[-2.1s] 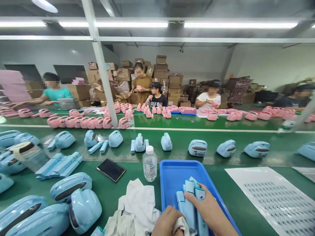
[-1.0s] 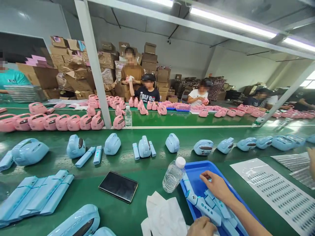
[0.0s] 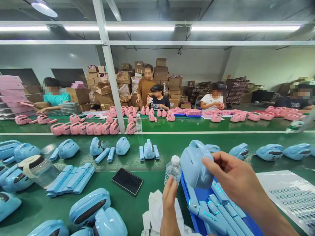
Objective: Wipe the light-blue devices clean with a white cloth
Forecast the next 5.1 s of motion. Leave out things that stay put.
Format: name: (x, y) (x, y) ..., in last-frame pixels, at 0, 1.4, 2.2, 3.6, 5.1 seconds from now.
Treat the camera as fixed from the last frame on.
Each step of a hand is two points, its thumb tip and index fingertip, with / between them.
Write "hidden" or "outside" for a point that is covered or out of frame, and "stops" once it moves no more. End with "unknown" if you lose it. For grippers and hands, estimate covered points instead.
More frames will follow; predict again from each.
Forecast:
light-blue speaker with handle: (196, 165) hidden outside (149, 227) hidden
white wiping cloth: hidden (152, 230) outside (171, 197) hidden
right hand: (199, 158)/(203, 168) outside/(148, 232) outside/(174, 203) (176, 199)/(166, 198) unknown

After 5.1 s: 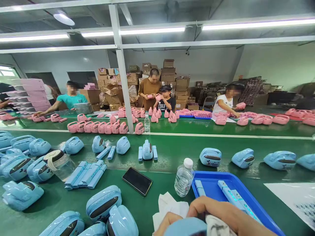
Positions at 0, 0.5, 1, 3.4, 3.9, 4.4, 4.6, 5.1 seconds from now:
light-blue speaker with handle: hidden (174, 137) (168, 147) stops
light-blue speaker with handle: (210, 157) (210, 157) (210, 157) (210, 157) (211, 155) outside (191, 230) (193, 228)
white wiping cloth: hidden (189, 148) (202, 150) hidden (203, 146) (214, 176) (223, 204) outside

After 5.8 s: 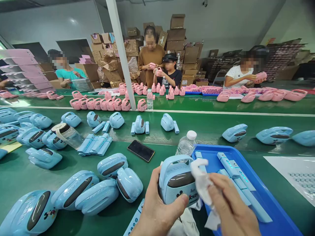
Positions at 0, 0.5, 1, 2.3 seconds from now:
white wiping cloth: (204, 184) (176, 174) (202, 186) (207, 166)
left hand: (191, 195)/(175, 168) (186, 194)/(171, 172) (178, 189)/(166, 167) (174, 198)/(149, 161)
right hand: (207, 188)/(198, 177) (190, 183)/(190, 185) (198, 178)/(190, 172) (176, 195)/(198, 165)

